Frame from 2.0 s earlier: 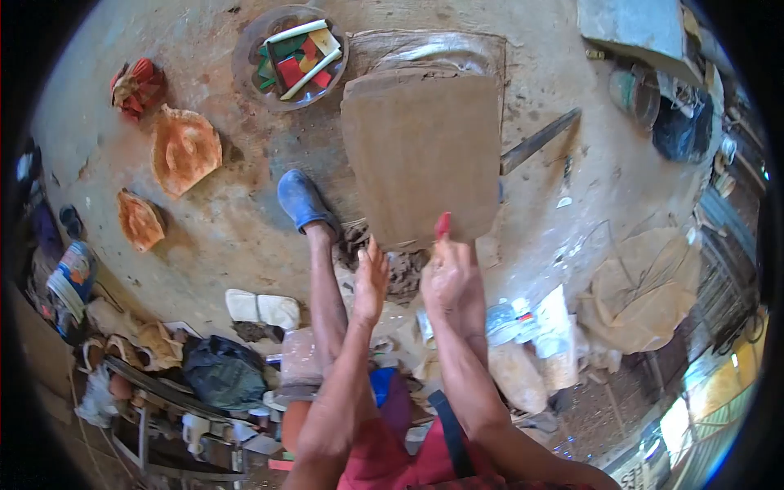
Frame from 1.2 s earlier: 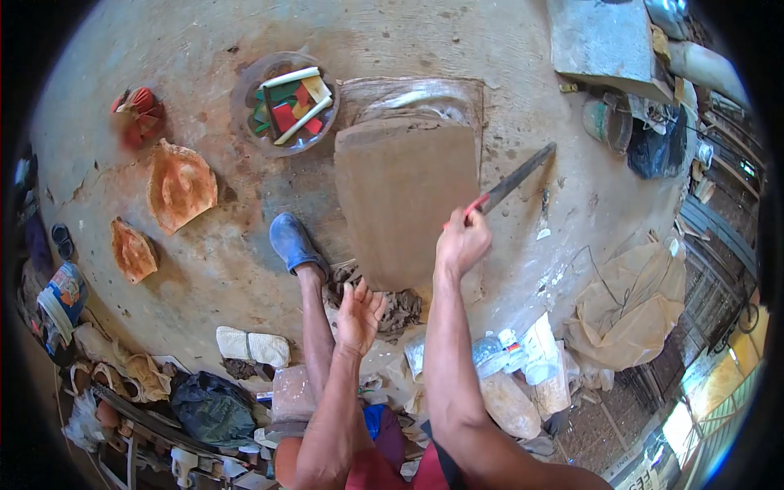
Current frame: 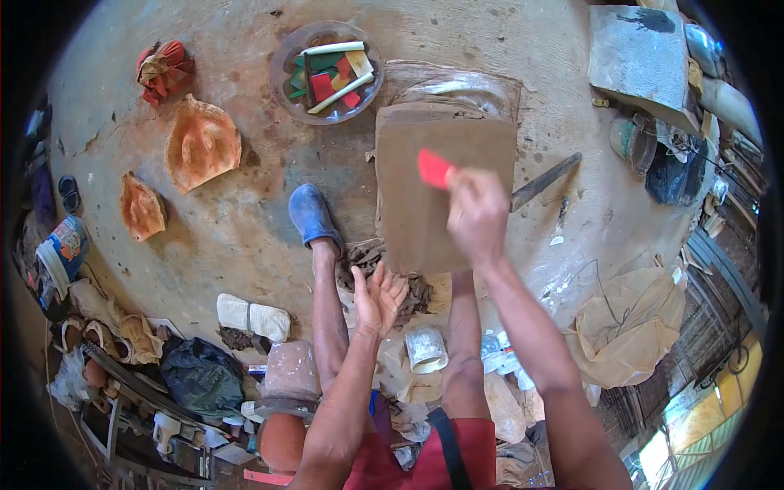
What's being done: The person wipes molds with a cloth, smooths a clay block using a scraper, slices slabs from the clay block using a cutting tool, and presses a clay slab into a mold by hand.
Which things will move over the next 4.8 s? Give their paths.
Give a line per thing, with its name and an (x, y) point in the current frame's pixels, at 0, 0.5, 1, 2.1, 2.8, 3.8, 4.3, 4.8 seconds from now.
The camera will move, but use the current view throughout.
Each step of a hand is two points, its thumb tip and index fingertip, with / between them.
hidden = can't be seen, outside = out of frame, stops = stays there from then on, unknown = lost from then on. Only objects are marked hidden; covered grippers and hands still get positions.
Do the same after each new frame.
red plastic scraper: (436, 169) (473, 303) (481, 294) (530, 273) (352, 238) (313, 164) stops
dark bow-shaped wire clay cutter: (538, 185) (538, 185) (562, 189) (514, 316) (497, 266) (629, 255) (612, 320) (590, 233)
left hand: (351, 269)/(384, 262) (536, 239)/(550, 204) (541, 217)/(543, 196) (452, 445)/(445, 394) outside/(394, 410) (609, 334)/(600, 338) (661, 262)/(655, 261) (627, 280)/(650, 256)
right hand: (455, 193)/(451, 188) (502, 304)/(504, 302) (544, 302)/(540, 301) (548, 284)/(547, 273) (343, 269)/(348, 254) (644, 297)/(629, 280) (615, 368)/(606, 351) (620, 315)/(638, 288)

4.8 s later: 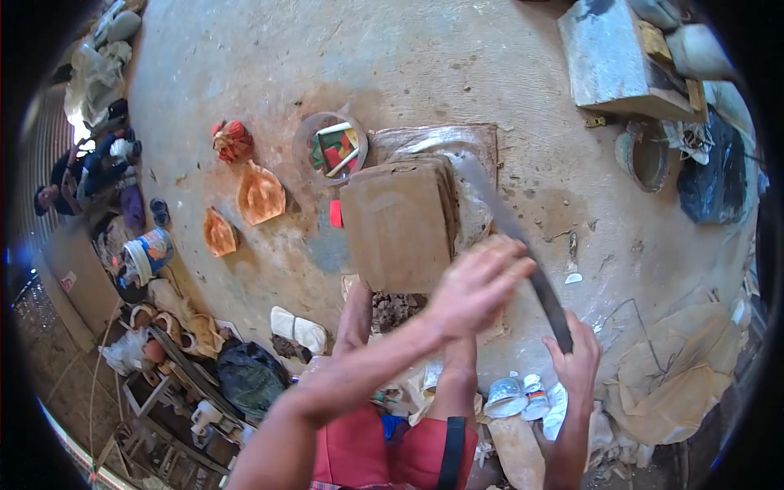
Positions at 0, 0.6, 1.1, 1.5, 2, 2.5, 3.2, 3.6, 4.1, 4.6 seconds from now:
dark bow-shaped wire clay cutter: (524, 255) (321, 177) (317, 162) (313, 159) (315, 161) (320, 162) (317, 178) (327, 196) (356, 236) (388, 280)
left hand: (506, 290)/(525, 261) (302, 217)/(299, 200) (293, 213)/(293, 200) (287, 212)/(289, 199) (289, 214)/(294, 200) (293, 214)/(297, 202) (292, 216)/(297, 204) (296, 225)/(301, 214) (316, 254)/(322, 244) (340, 293)/(345, 282)
right hand: (553, 340)/(574, 310) (475, 194)/(472, 175) (462, 178)/(455, 163) (452, 183)/(439, 165) (447, 185)/(436, 167) (452, 188)/(441, 170) (456, 191)/(447, 177) (461, 197)/(456, 188) (484, 249)/(480, 238) (495, 300)/(494, 289)

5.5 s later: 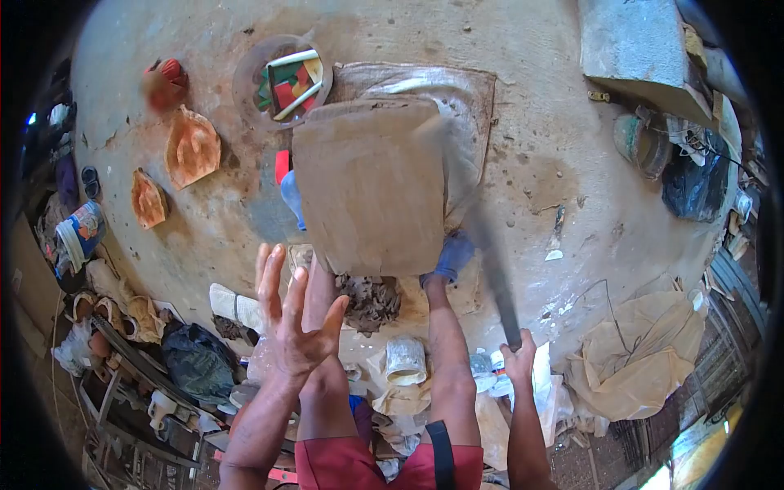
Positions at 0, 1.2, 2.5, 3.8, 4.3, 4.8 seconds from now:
dark bow-shaped wire clay cutter: (488, 251) (509, 184) (509, 184) (509, 184) hidden hidden
thin clay slab: (370, 194) (370, 194) (368, 200) (215, 317) (183, 199) (187, 153)
left hand: (337, 298)/(310, 270) (334, 303)/(312, 270) (378, 302)/(385, 251) (165, 351)/(174, 330) (154, 219)/(161, 210) (157, 168)/(162, 162)
right hand: (503, 345)/(510, 341) (415, 284)/(393, 290) (396, 265)/(409, 269) (262, 321)/(271, 274) (188, 189)/(195, 166) (189, 146)/(198, 129)

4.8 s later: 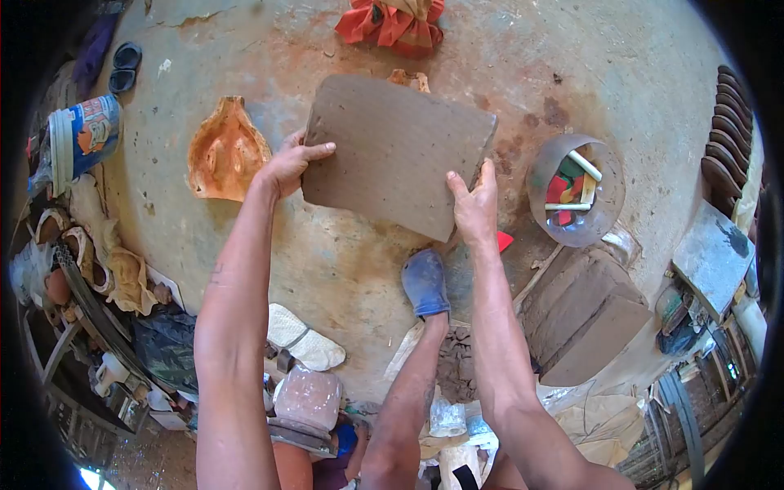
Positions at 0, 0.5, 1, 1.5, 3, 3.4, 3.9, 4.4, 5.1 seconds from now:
red plastic scraper: (503, 241) (503, 241) (503, 241) (503, 241) (490, 247) (484, 303) (565, 254) (572, 174) (646, 318)
left hand: (334, 144)/(330, 131) (337, 142)/(332, 127) (341, 135)/(332, 119) (343, 138)/(328, 122) (361, 246)/(331, 223) (467, 322)/(459, 293) (514, 324)/(512, 312) (532, 387)/(524, 372) (541, 376)/(541, 376)
right hand: (451, 173)/(468, 154) (450, 165)/(464, 148) (454, 160)/(470, 146) (455, 154)/(471, 138) (484, 257)/(507, 235) (496, 307)/(499, 286) (579, 271)/(577, 262) (584, 190)/(583, 188) (645, 331)/(647, 326)

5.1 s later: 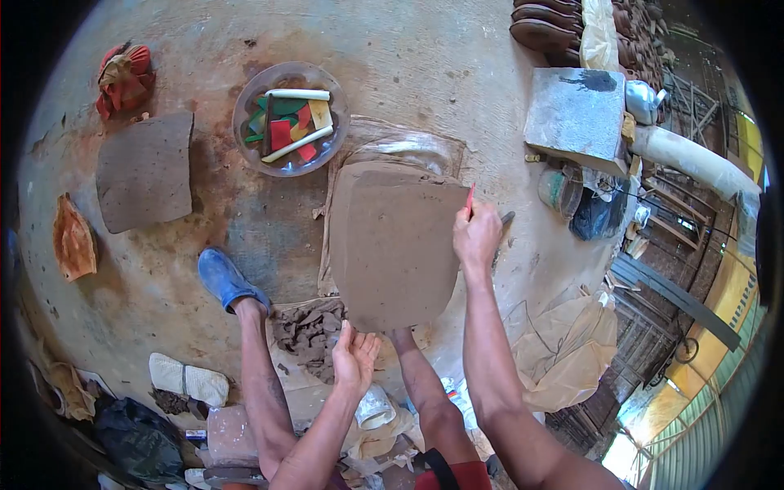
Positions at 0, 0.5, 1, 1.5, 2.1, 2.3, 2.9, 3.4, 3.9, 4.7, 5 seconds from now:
red plastic scraper: (470, 200) (373, 179) (364, 337) (380, 315) (398, 315) (406, 296) (419, 311) (426, 314) (418, 302) (460, 227) (346, 180)
left hand: (343, 322)/(358, 323) (339, 325)/(359, 319) (313, 337)/(364, 320) (334, 333)/(383, 318) (361, 329)/(401, 317) (367, 329)/(402, 317) (383, 322)/(413, 311) (395, 316)/(422, 310) (332, 335)/(353, 322) (342, 324)/(368, 321) (334, 329)/(357, 328)
right hand: (467, 212)/(468, 205) (388, 202)/(380, 187) (378, 346)/(368, 331) (395, 324)/(388, 312) (417, 323)/(410, 312) (432, 304)/(427, 296) (446, 312)/(441, 304) (444, 321)/(438, 310) (419, 321)/(422, 316) (453, 238)/(453, 238) (380, 213)/(381, 210)

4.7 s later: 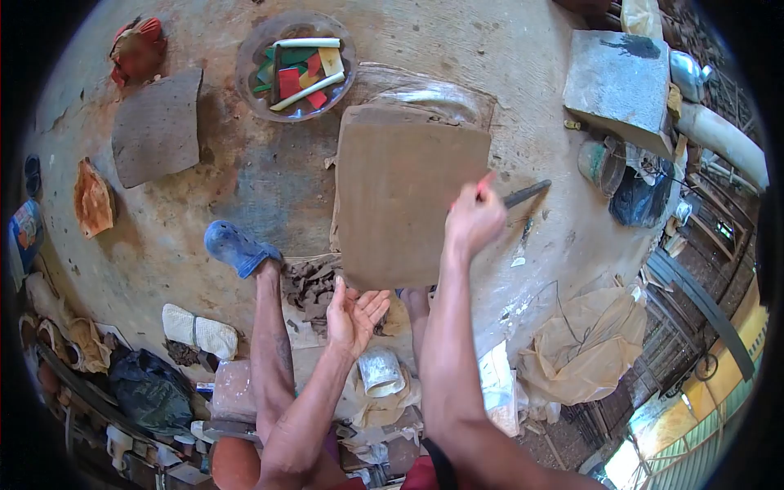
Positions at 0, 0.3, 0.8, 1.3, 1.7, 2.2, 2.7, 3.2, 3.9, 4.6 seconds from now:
red plastic scraper: (485, 185) (361, 128) (329, 298) (251, 161) stops
dark bow-shaped wire clay cutter: (521, 196) (521, 196) (521, 196) (521, 196) (521, 196) (611, 267) (609, 287) (666, 242) (440, 189) (393, 134)
left hand: (336, 277)/(369, 279) (328, 283)/(355, 284) (292, 292)/(320, 286) (312, 287)/(289, 277) (369, 277)/(344, 252) (617, 179)/(606, 171) (656, 199)/(650, 211) (604, 346)/(601, 334) (280, 207)/(293, 163) (253, 162)/(261, 138)
right hand: (467, 190)/(468, 191) (371, 150)/(374, 147) (341, 315)/(340, 301) (506, 203)/(527, 210) (512, 213)/(508, 218) (562, 372)/(567, 342) (576, 393)/(564, 370) (638, 319)/(627, 311) (553, 213)/(562, 192) (519, 161)/(508, 134)

